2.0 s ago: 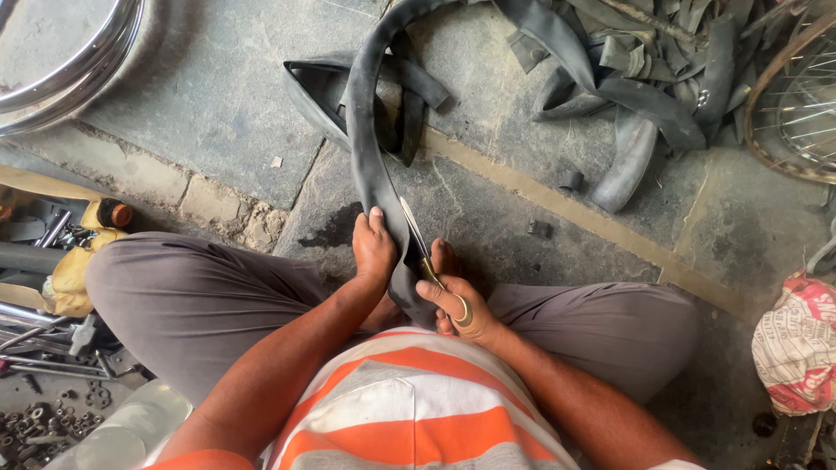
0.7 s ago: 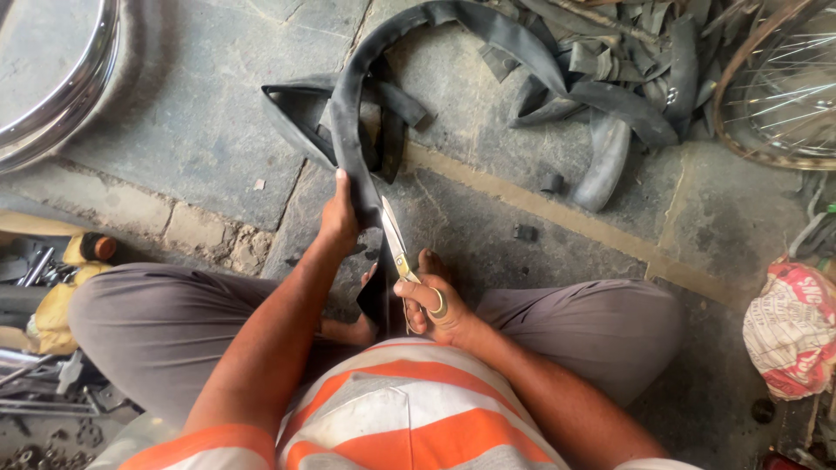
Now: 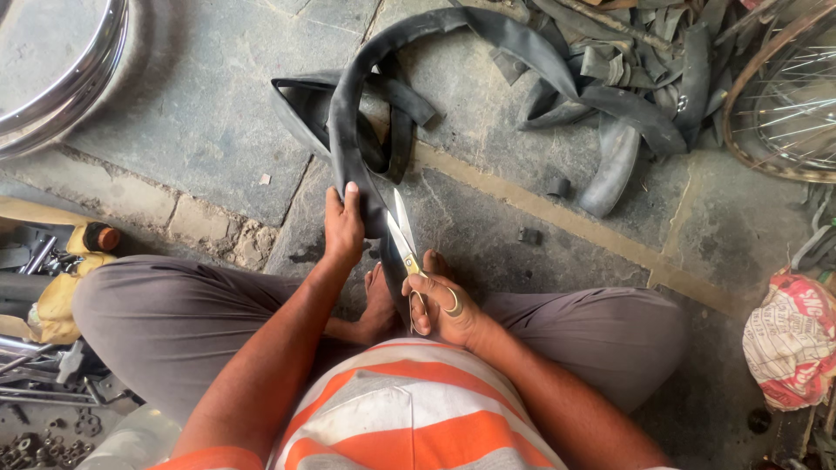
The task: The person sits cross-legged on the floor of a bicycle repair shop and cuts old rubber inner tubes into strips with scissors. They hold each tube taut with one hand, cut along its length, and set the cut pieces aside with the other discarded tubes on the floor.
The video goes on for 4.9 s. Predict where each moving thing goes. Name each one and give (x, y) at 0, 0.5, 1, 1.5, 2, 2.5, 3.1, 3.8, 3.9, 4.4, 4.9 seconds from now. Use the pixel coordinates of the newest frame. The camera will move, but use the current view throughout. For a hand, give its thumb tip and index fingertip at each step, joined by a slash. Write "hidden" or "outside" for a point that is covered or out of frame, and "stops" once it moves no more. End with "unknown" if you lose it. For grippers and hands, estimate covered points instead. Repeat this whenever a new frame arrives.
long black rubber inner tube: (344, 131) (352, 139) (356, 148) (358, 148) (382, 155) (392, 157) (378, 161) (384, 167) (385, 165) (395, 179) (407, 179)
brass-handled scissors: (411, 262) (404, 262) (407, 264) (407, 272) (420, 266) (418, 263) (413, 269) (419, 261) (419, 259) (426, 260) (430, 256)
left hand: (350, 181)/(352, 191) (364, 209)/(370, 223) (365, 227)/(382, 246) (367, 230)/(387, 246) (389, 248)/(414, 269) (351, 195)/(367, 216) (373, 196)/(382, 211) (381, 202)/(387, 211) (385, 205)/(388, 214) (393, 225)/(402, 233) (400, 236)/(413, 250)
right hand: (416, 276)/(410, 293) (414, 273)/(400, 291) (419, 272)/(399, 293) (402, 288)/(409, 302) (408, 279)/(417, 290) (408, 279)/(419, 290) (409, 281)/(411, 294) (419, 272)/(409, 290) (420, 270)/(409, 289) (425, 266)/(423, 269) (424, 265)/(427, 279)

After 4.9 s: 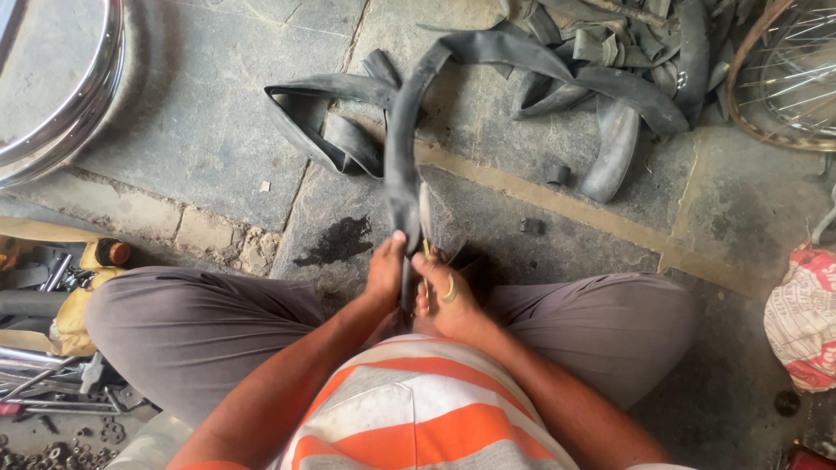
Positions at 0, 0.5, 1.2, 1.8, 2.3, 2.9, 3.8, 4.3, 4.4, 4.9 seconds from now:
long black rubber inner tube: (401, 176) (414, 184) (405, 174) (416, 187) (409, 192) (419, 200) (432, 207) (434, 206) (438, 220) (435, 190)
brass-handled scissors: (427, 251) (433, 255) (433, 264) (442, 259) (437, 255) (439, 250) (448, 247) (446, 256) (447, 260) (452, 261)
left hand: (398, 233)/(413, 247) (406, 249)/(413, 258) (403, 159)/(401, 182) (409, 194)/(412, 208) (406, 204)/(411, 214) (414, 225)/(418, 237) (419, 244)/(415, 250) (415, 238)/(409, 256) (400, 206)/(417, 238) (427, 161)/(431, 176)
right hand: (421, 260)/(426, 274) (422, 269)/(427, 272) (421, 283)/(434, 290) (432, 265)/(435, 283) (432, 260)/(430, 281) (441, 250)/(429, 270) (444, 244)/(438, 260) (435, 267)/(439, 275) (436, 271)/(439, 278) (442, 281)/(440, 279)

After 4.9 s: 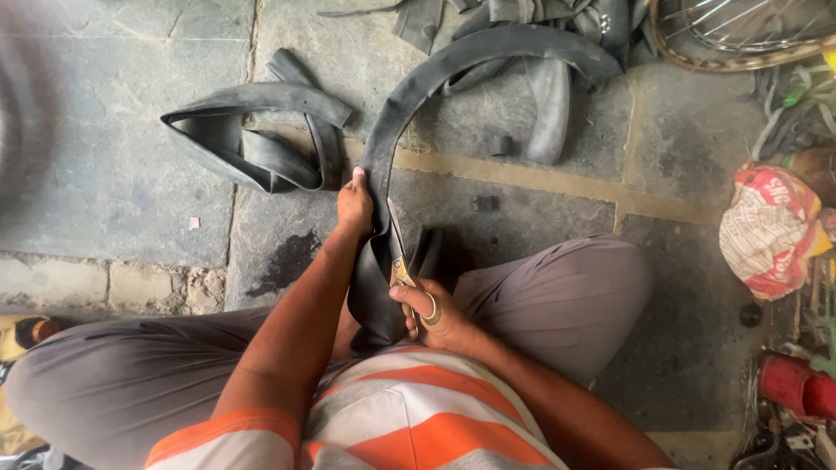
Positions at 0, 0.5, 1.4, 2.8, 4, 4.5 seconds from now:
long black rubber inner tube: (376, 189) (389, 197) (408, 202) (403, 206) (363, 152) (288, 199)
brass-handled scissors: (401, 268) (412, 262) (424, 256) (418, 250) (402, 252) (359, 286)
left hand: (360, 162)/(371, 174) (373, 195)/(381, 208) (394, 214)/(399, 226) (383, 239)/(380, 240) (358, 55)/(356, 49) (290, 204)/(309, 226)
right hand: (395, 290)/(394, 288) (409, 271)/(399, 290) (419, 260)/(411, 278) (407, 254)/(406, 269) (390, 281)/(392, 284) (360, 315)/(375, 326)

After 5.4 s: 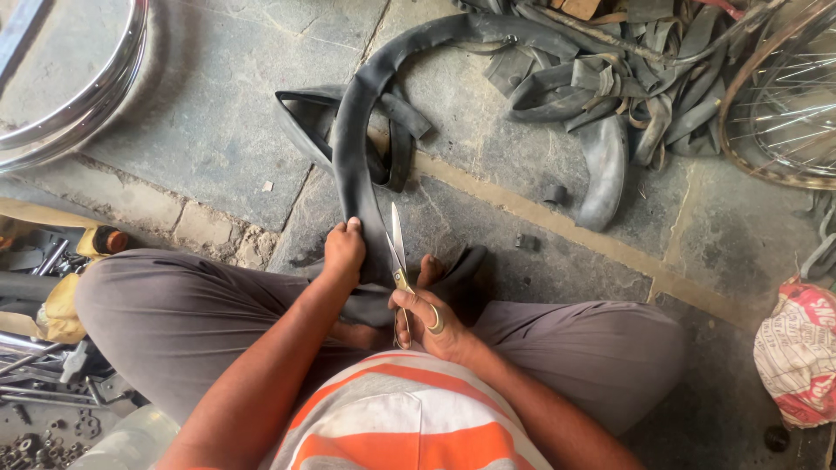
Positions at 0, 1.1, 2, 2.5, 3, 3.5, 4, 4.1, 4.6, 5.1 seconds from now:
long black rubber inner tube: (359, 209) (370, 215) (385, 224) (389, 227) (389, 204) (400, 216) (401, 213) (399, 213) (410, 228) (415, 228)
brass-handled scissors: (401, 277) (406, 278) (414, 259) (416, 267) (416, 266) (422, 252) (422, 256) (420, 255) (433, 246) (435, 252)
left hand: (354, 216)/(360, 225) (370, 233)/(379, 243) (392, 268)/(400, 276) (388, 268)/(375, 278) (380, 184)/(388, 199) (397, 220)/(402, 232) (399, 224)/(406, 236) (399, 227)/(404, 237) (408, 240)/(412, 256) (413, 249)/(418, 263)
right hand: (402, 293)/(396, 307) (396, 295)/(404, 310) (409, 266)/(409, 284) (405, 283)/(414, 292) (408, 282)/(416, 291) (417, 260)/(411, 274) (410, 266)/(413, 280) (414, 261)/(412, 278) (430, 247)/(423, 265) (423, 256)/(425, 272)

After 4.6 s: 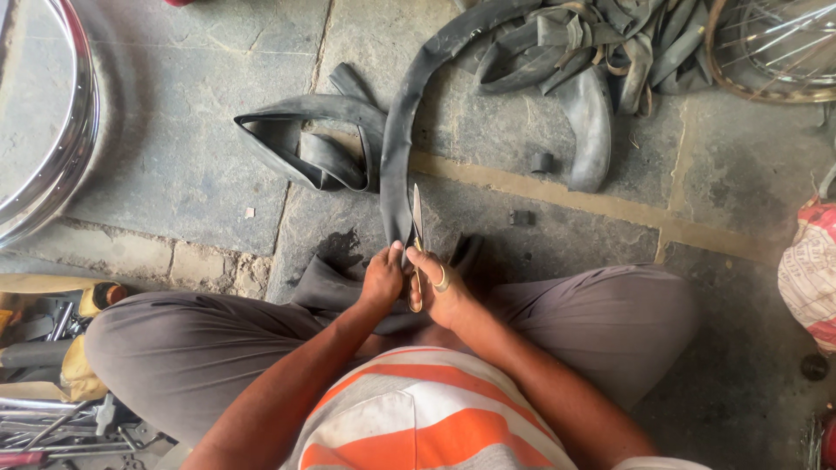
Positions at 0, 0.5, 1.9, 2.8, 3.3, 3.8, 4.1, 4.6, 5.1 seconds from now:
long black rubber inner tube: (396, 228) (400, 229) (406, 231) (411, 229) (409, 231) (417, 232) (416, 230) (425, 242) (426, 243)
brass-handled scissors: (418, 247) (422, 251) (434, 256) (428, 253) (427, 261) (432, 250) (432, 251) (442, 244) (443, 252)
left hand: (396, 242)/(404, 256) (401, 251)/(410, 262) (399, 173)/(401, 203) (397, 203)/(402, 213) (395, 210)/(402, 221) (406, 228)/(413, 241) (406, 232)/(413, 242) (416, 252)/(416, 260) (416, 258)/(413, 265)
right hand: (414, 250)/(412, 267) (410, 258)/(417, 272) (426, 273)/(434, 281) (425, 261)/(416, 279) (418, 271)/(421, 287) (427, 257)/(426, 274) (424, 259)/(426, 273) (438, 245)/(437, 261) (430, 264)/(434, 269)

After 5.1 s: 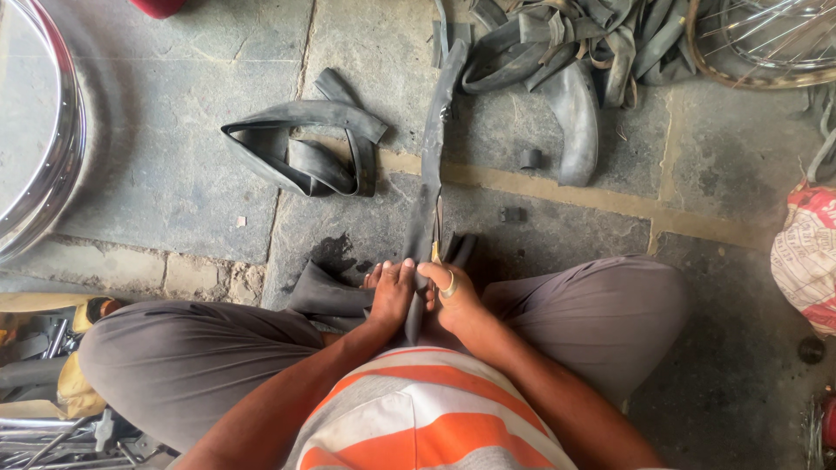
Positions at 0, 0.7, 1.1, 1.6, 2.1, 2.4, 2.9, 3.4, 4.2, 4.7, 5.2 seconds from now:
long black rubber inner tube: (418, 244) (393, 251) (406, 250) (404, 251) (413, 237) (406, 243) (373, 257) (396, 234) (410, 210) (372, 246) (364, 237)
brass-handled scissors: (435, 252) (418, 267) (422, 259) (422, 266) (431, 256) (425, 260) (424, 257) (434, 245) (464, 234) (456, 262) (462, 252)
left hand: (408, 260)/(406, 267) (375, 184)/(382, 194) (388, 219)/(395, 226) (385, 222)/(391, 230) (401, 237)/(408, 248) (395, 241)/(400, 251) (379, 186)/(368, 194) (421, 178)/(399, 167) (292, 6)/outside (277, 50)/(331, 1) (324, 85)/(370, 43)
right hand: (422, 265)/(427, 270) (414, 288)/(411, 294) (420, 269)/(417, 286) (413, 275)/(419, 290) (425, 260)/(423, 278) (417, 267)/(420, 281) (414, 264)/(420, 275) (422, 255)/(422, 273) (448, 284)/(450, 252) (461, 329)/(442, 284) (460, 311)/(450, 272)

